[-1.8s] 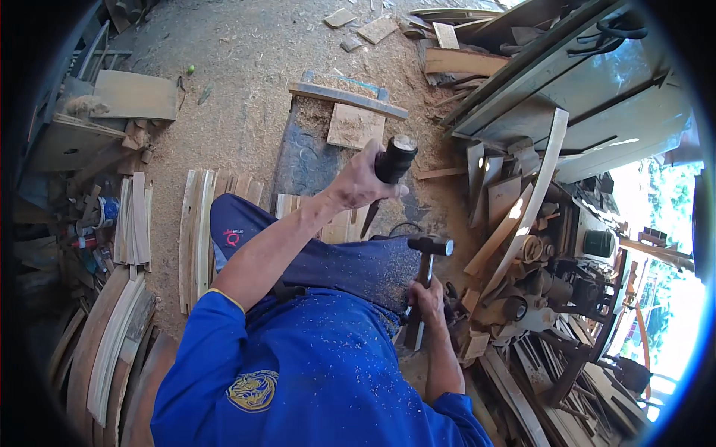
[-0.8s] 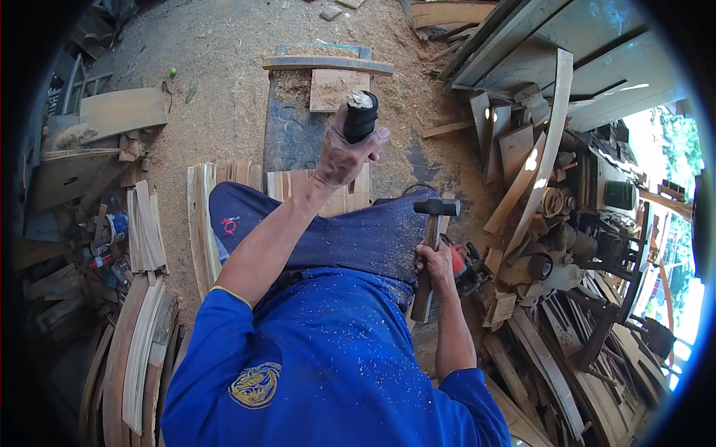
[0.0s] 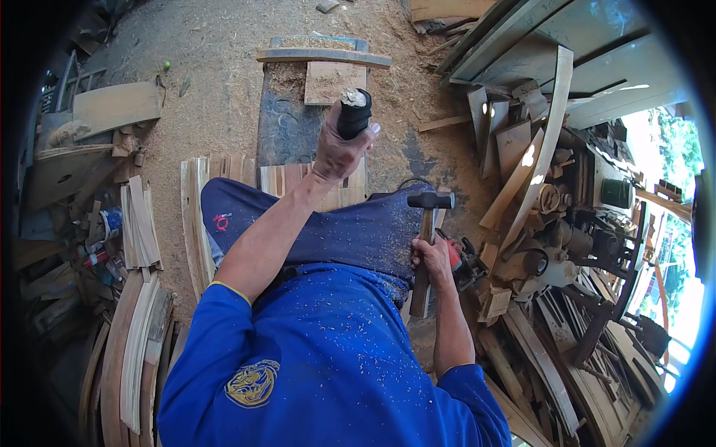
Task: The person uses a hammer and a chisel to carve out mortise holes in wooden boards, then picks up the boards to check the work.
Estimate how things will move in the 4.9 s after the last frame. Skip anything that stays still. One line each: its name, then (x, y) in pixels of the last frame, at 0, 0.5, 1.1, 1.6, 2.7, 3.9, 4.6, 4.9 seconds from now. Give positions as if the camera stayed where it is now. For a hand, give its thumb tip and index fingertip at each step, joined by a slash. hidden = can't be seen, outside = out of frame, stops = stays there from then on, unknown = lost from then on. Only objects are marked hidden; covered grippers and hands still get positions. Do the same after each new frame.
chisel with black wrapped handle: (352, 120) (365, 129) (382, 188) (384, 200) (347, 110) (382, 123) (389, 133) (406, 135)
steel hammer with wooden handle: (428, 228) (430, 228) (441, 204) (450, 195) (476, 269) (458, 255) (467, 250) (509, 241)
left hand: (378, 130)/(369, 113) (387, 139)/(378, 121) (402, 201)/(397, 169) (404, 218)/(397, 194) (376, 120)/(363, 103) (401, 135)/(394, 118) (406, 146)/(400, 125) (420, 152)/(416, 127)
right hand: (417, 241)/(420, 240) (419, 239)/(420, 237) (439, 230)/(452, 218) (449, 224)/(455, 215) (450, 265)/(466, 257) (439, 261)/(452, 248) (440, 254)/(459, 245) (480, 245)/(486, 242)

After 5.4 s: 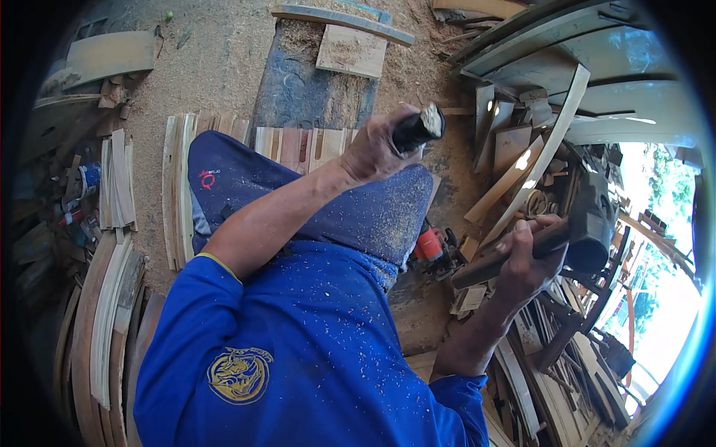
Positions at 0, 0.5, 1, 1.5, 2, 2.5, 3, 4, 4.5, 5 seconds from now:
chisel with black wrapped handle: (411, 132) (418, 173) (388, 181) (373, 208) (367, 55) (339, 91) (339, 92) (331, 72) (339, 79) (364, 89)
steel hammer with wooden handle: (556, 237) (509, 210) (449, 196) (468, 245) (441, 245) (429, 239) (427, 239) (430, 227) (422, 232) (421, 232)
left hand: (425, 149)/(424, 121) (424, 179)/(424, 158) (400, 186)/(398, 167) (380, 206)/(387, 192) (402, 83)/(391, 62) (367, 108)/(363, 85) (364, 107)/(360, 87) (355, 86)/(348, 78) (360, 95)/(353, 85) (379, 108)/(376, 89)
right hand: (525, 223)/(538, 216) (469, 215)/(482, 206) (445, 219)/(459, 205) (438, 249)/(461, 239) (422, 256)/(435, 245) (410, 250)/(424, 245) (413, 252)/(424, 248) (419, 246)/(428, 239) (416, 245)/(425, 244) (414, 247)/(423, 244)

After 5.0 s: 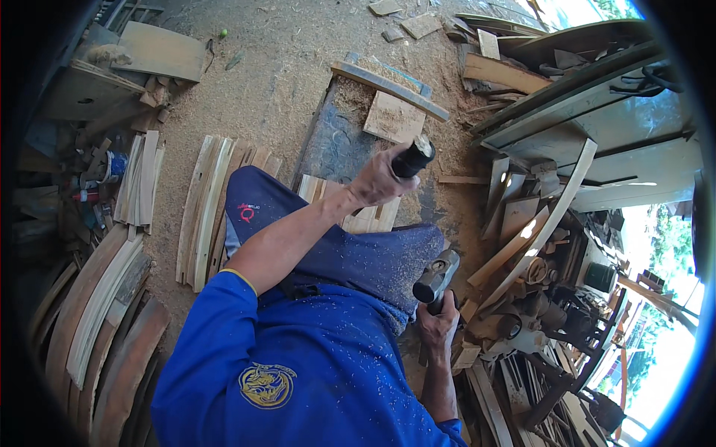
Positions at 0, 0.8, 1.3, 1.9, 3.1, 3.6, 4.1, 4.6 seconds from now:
chisel with black wrapped handle: (408, 162) (395, 176) (421, 239) (413, 233) (339, 145) (348, 155) (349, 153) (359, 161)
steel hammer with wooden handle: (435, 291) (464, 288) (541, 310) (527, 301) (504, 301) (496, 299) stops
left hand: (418, 180)/(418, 164) (406, 192)/(407, 168) (422, 253)/(430, 226) (418, 240)/(422, 217) (365, 157)/(362, 142) (371, 168)/(370, 153) (373, 166)/(371, 153) (382, 175)/(381, 164)
right hand: (428, 302)/(435, 301) (449, 297)/(459, 299) (510, 286)/(521, 289) (489, 289)/(502, 285) (477, 298)/(485, 298) (473, 298)/(478, 300) (464, 298)/(471, 297) (468, 296)/(472, 297)

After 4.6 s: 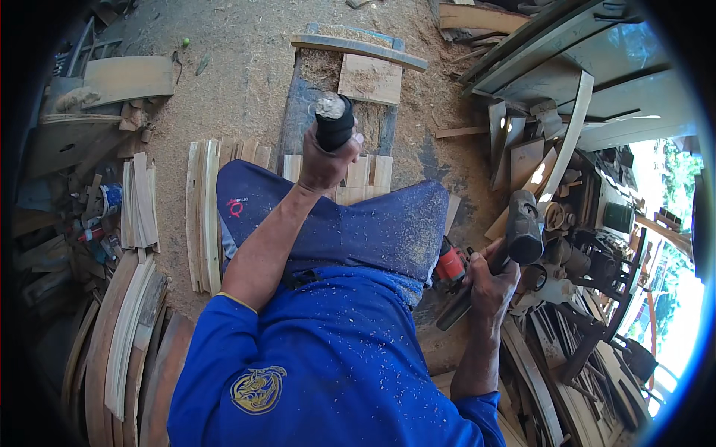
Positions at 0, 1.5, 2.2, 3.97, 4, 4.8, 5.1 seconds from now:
chisel with black wrapped handle: (332, 129) (397, 189) (384, 199) (295, 124) (299, 126) (326, 129) (353, 133)
steel hammer with wooden handle: (507, 250) (669, 284) (448, 191) (423, 259) (422, 258) stops
left hand: (360, 138)/(357, 127) (410, 199)/(401, 180) (398, 200)/(388, 181) (327, 131)/(322, 109) (332, 136)/(328, 114) (355, 143)/(350, 131) (374, 153)/(371, 130)
right hand: (480, 254)/(484, 255) (663, 249)/(653, 247) (450, 218)/(460, 201) (416, 276)/(426, 269) (415, 276)/(425, 269) (414, 273)/(425, 267) (414, 271)/(422, 263)

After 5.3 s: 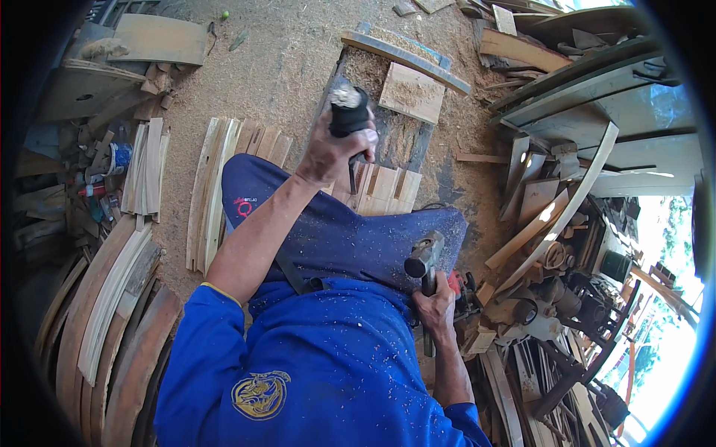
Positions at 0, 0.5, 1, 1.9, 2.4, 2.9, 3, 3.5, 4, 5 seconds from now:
chisel with black wrapped handle: (349, 117) (392, 131) (383, 162) (372, 205) (385, 139) (319, 122) (327, 106) (340, 135) stops
steel hammer with wooden handle: (427, 273) (423, 270) (526, 202) (416, 213) (461, 235) (448, 267) (443, 270) (429, 263) stops
left hand: (375, 137)/(376, 119) (410, 160)/(411, 137) (401, 182)/(400, 153) (394, 222)/(397, 196) (402, 160)/(401, 146) (377, 125)/(360, 105) (371, 118)/(363, 95) (370, 154)/(363, 134) (367, 155)/(358, 141) (362, 159)/(362, 136)
right hand: (420, 289)/(429, 282) (418, 289)/(426, 281) (471, 225)/(485, 206) (435, 243)/(452, 231) (448, 249)/(467, 245) (438, 281)/(449, 272) (434, 284)/(444, 279) (421, 282)/(431, 274) stops

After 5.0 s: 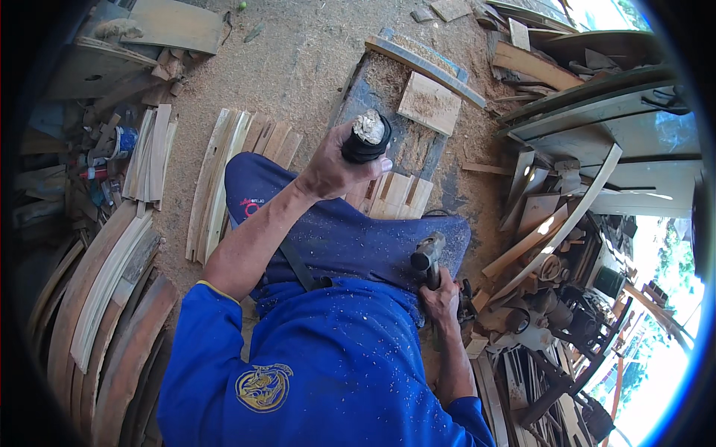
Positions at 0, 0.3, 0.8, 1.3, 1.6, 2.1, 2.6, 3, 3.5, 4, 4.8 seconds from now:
chisel with black wrapped handle: (365, 142) (368, 143) (368, 144) (374, 144) (374, 143) (371, 140) (393, 155) (372, 156) (357, 172) (340, 194) (346, 243)
steel hammer with wooden handle: (431, 269) (431, 270) (431, 269) (431, 269) (431, 269) (432, 267) (434, 265) (463, 254) (428, 150) (420, 166) (494, 208)
left hand: (386, 167)/(387, 145) (386, 170)/(389, 148) (388, 171)/(391, 148) (394, 172)/(395, 151) (395, 169)/(397, 150) (390, 168)/(393, 149) (409, 179)/(412, 160) (390, 180)/(393, 158) (378, 185)/(380, 163) (373, 199)/(368, 179) (362, 248)/(367, 233)
right hand: (426, 286)/(435, 275) (426, 285)/(435, 275) (427, 285)/(436, 277) (427, 285)/(434, 277) (428, 283)/(435, 275) (429, 283)/(435, 274) (430, 282)/(437, 273) (450, 266)/(459, 259) (456, 188)/(464, 170) (430, 202)/(454, 187) (478, 222)/(493, 217)

